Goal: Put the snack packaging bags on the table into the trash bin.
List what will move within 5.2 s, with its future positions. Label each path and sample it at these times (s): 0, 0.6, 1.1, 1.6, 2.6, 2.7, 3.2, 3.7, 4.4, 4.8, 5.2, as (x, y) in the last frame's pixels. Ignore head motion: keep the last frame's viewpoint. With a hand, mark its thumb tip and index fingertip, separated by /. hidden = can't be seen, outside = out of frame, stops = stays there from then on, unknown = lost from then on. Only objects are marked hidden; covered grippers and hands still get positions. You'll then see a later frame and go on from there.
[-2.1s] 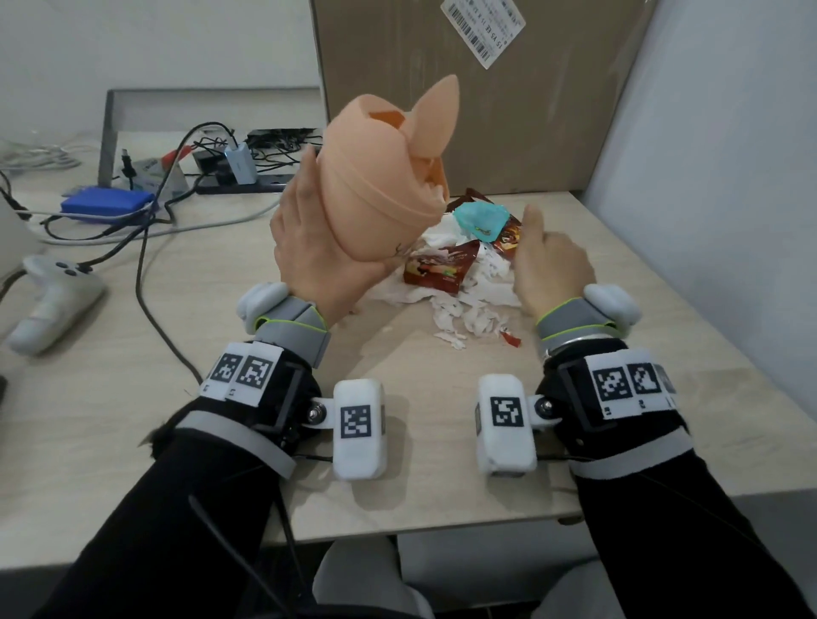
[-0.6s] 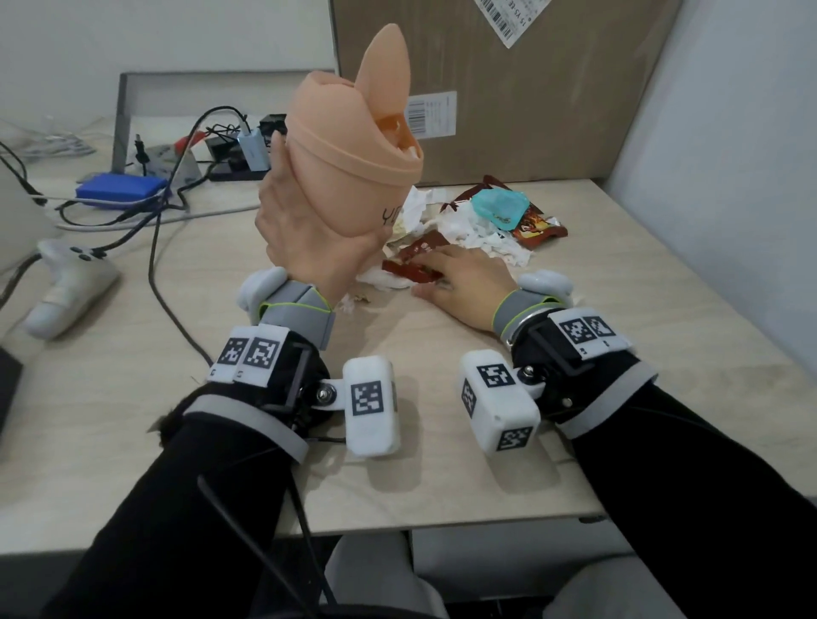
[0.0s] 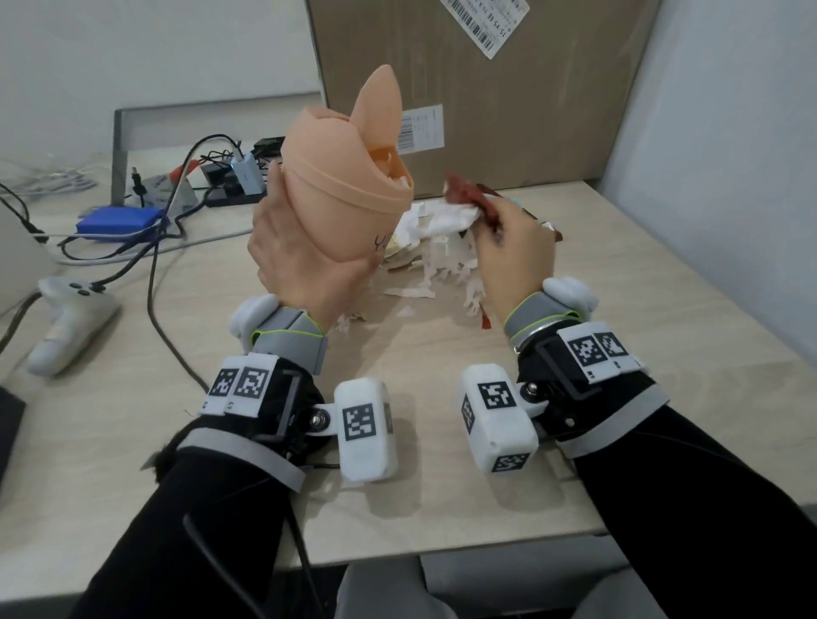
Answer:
peach swing-lid mini trash bin: (345, 185) (388, 199) (403, 207) (393, 201) (390, 197) (383, 190) (330, 178) (253, 186) (237, 196) (210, 197) (217, 197)
bunch of torn white paper scraps: (447, 262) (447, 262) (447, 262) (447, 262) (447, 262) (447, 262) (439, 284) (417, 300) (436, 284) stops
left hand: (378, 246)/(271, 167) (413, 268)/(328, 166) (413, 279)/(349, 168) (415, 271)/(337, 166) (410, 269)/(330, 168) (404, 261)/(318, 165) (375, 230)/(261, 168) (300, 225)/(181, 175) (275, 233)/(165, 183) (255, 231)/(138, 191) (263, 233)/(143, 187)
right hand: (477, 212)/(469, 202) (464, 213)/(463, 212) (460, 195)/(436, 218) (453, 193)/(459, 165) (506, 174)/(466, 188) (546, 166)/(495, 196) (479, 232)/(465, 296) (406, 256)/(390, 268) (428, 224)/(412, 244) (565, 259)/(561, 289) (478, 246)/(488, 243)

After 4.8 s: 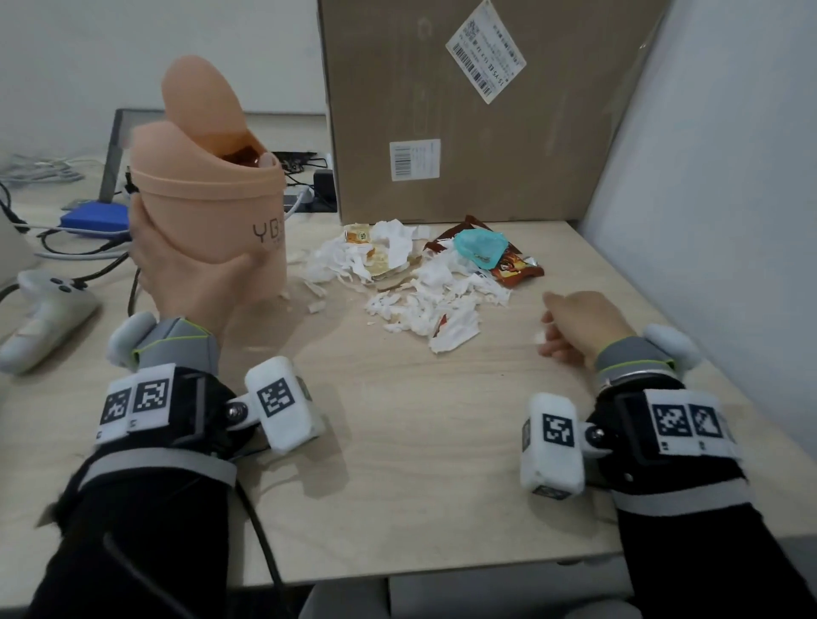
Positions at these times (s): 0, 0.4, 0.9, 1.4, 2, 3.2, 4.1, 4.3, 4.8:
peach swing-lid mini trash bin: (211, 207) (218, 208) (281, 212) (336, 220) (386, 232) stops
bunch of torn white paper scraps: (431, 306) (431, 306) (394, 310) (440, 254) (450, 256) (458, 235) hidden hidden hidden
left hand: (253, 244)/(138, 195) (260, 247)/(143, 191) (313, 258)/(211, 184) (355, 283)/(276, 185) (383, 300)/(337, 191) stops
right hand: (547, 295)/(541, 322) (467, 277)/(476, 274) (392, 323)/(400, 290) (443, 256)/(452, 258) (456, 223)/(436, 228) (437, 229)/(442, 257) (480, 231)/(429, 240) (482, 213)/(432, 242) (514, 207)/(462, 237)

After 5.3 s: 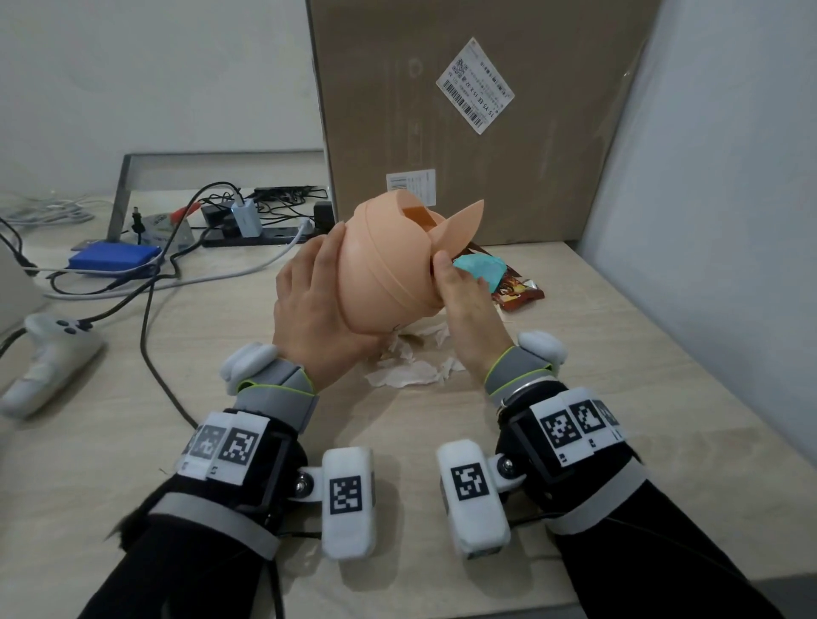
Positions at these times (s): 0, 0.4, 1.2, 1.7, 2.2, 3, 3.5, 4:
peach swing-lid mini trash bin: (386, 264) (327, 237) (249, 250) (248, 248) (213, 247) (217, 241) (229, 245) (258, 245)
white paper wad with yellowish wrapper: (382, 287) (382, 287) (382, 287) (382, 287) (382, 287) (382, 287) (310, 268) (343, 296)
left hand: (392, 335)/(337, 228) (357, 298)/(264, 210) (288, 289)/(178, 226) (290, 287)/(179, 220) (254, 286)/(133, 232) (262, 287)/(147, 235) (267, 290)/(159, 232) (293, 292)/(190, 230)
right hand: (437, 256)/(410, 268) (536, 262)/(498, 279) (502, 287)/(481, 332) (403, 323)/(387, 370) (424, 293)/(404, 300) (354, 370)/(344, 335) (332, 305)/(354, 265) (412, 313)/(413, 316)

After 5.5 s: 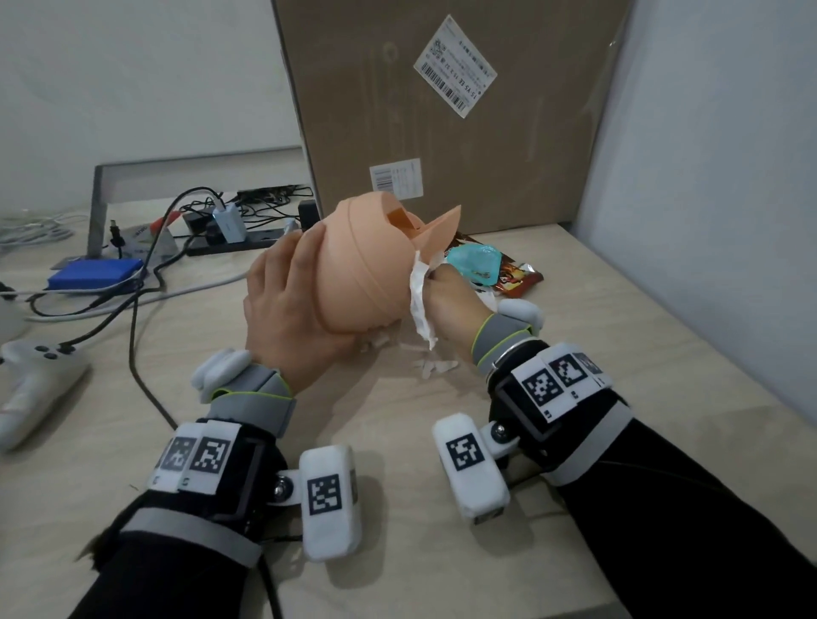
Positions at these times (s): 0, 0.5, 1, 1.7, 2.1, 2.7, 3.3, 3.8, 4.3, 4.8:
peach swing-lid mini trash bin: (364, 265) (362, 261) (354, 257) (332, 251) (355, 258) (369, 263) (352, 255) (392, 266) (344, 252) (303, 245)
white paper wad with yellowish wrapper: (421, 287) (423, 278) (415, 294) (390, 245) (406, 261) (403, 259) (400, 258) (401, 259) (401, 260) (362, 232)
left hand: (376, 333)/(318, 229) (367, 330)/(311, 227) (363, 327)/(303, 225) (356, 314)/(270, 224) (372, 326)/(303, 224) (382, 336)/(322, 229) (370, 321)/(291, 223) (398, 335)/(349, 235) (364, 320)/(277, 222) (339, 297)/(231, 230)
right hand: (417, 275)/(414, 287) (424, 264)/(434, 269) (401, 220)/(370, 244) (399, 260)/(395, 233) (395, 250)/(387, 254) (412, 240)/(401, 235) (406, 230)/(416, 302) (363, 318)/(379, 280) (402, 242)/(400, 273) (458, 283)/(482, 246)

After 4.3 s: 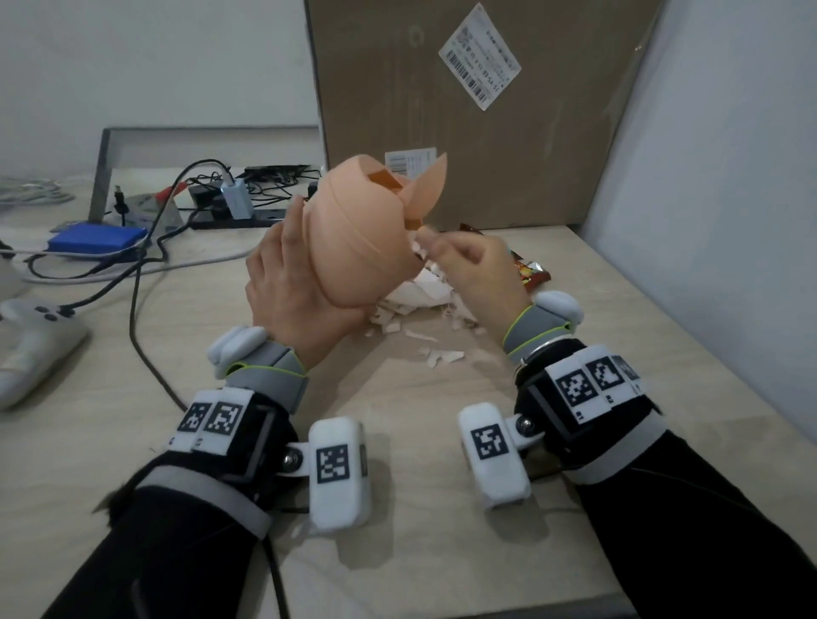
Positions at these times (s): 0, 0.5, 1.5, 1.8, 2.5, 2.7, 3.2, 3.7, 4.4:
peach swing-lid mini trash bin: (359, 235) (317, 224) (339, 229) (361, 233) (376, 239) (374, 236) (394, 249) (382, 240) (384, 241)
brown snack bag with teal wrapper: (527, 272) (477, 255) (466, 222) (475, 213) (465, 224) (472, 217) (483, 250) (477, 226) (474, 227)
white paper wad with yellowish wrapper: (417, 246) (377, 216) hidden hidden hidden hidden hidden hidden hidden
left hand: (374, 304)/(293, 199) (350, 280)/(245, 203) (361, 295)/(270, 200) (368, 304)/(298, 201) (388, 312)/(325, 207) (386, 312)/(321, 204) (387, 323)/(349, 211) (395, 314)/(333, 207) (389, 316)/(333, 206)
right hand: (420, 228)/(415, 260) (467, 276)/(493, 241) (504, 245)/(506, 259) (484, 235)/(486, 219) (441, 257)/(427, 229) (445, 243)/(419, 250) (437, 259)/(423, 259) (452, 230)/(439, 230) (457, 237)/(469, 248)

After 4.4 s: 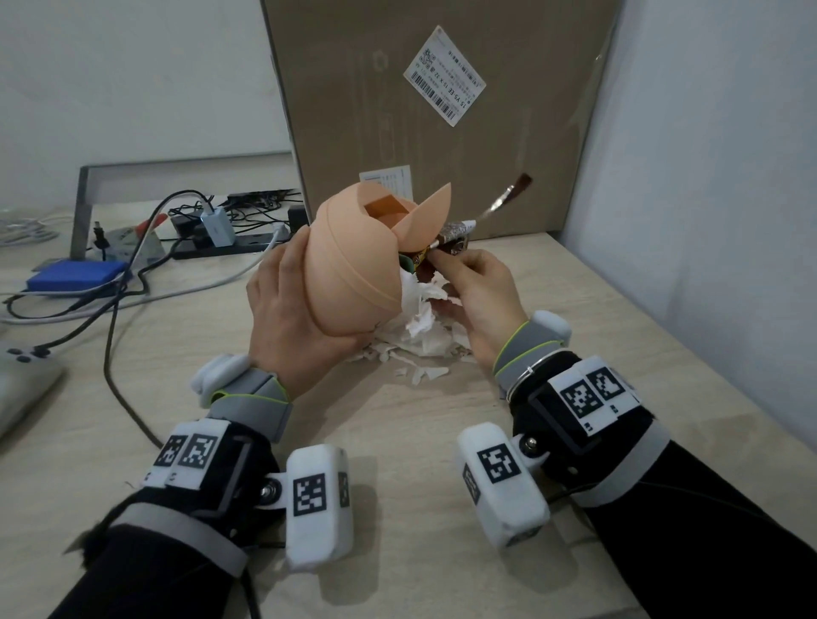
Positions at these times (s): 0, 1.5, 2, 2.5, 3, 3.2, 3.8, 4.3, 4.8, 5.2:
brown snack bag with teal wrapper: (440, 243) (405, 240) (406, 240) (419, 258) (415, 258) (402, 244) (412, 269) (423, 264) (434, 265) (403, 260)
left hand: (366, 335)/(302, 230) (368, 328)/(285, 232) (365, 329)/(288, 232) (373, 338)/(306, 232) (376, 336)/(305, 233) (371, 327)/(288, 233) (376, 342)/(312, 235) (379, 339)/(309, 235) (378, 339)/(313, 236) (375, 334)/(303, 234)
right hand: (427, 253)/(441, 262) (437, 230)/(431, 267) (405, 278)/(432, 273) (427, 242)/(416, 279) (381, 263)/(388, 299) (396, 263)/(401, 269) (410, 249)/(414, 310) (418, 246)/(409, 281) (425, 259)/(459, 212) (423, 260)/(403, 266)

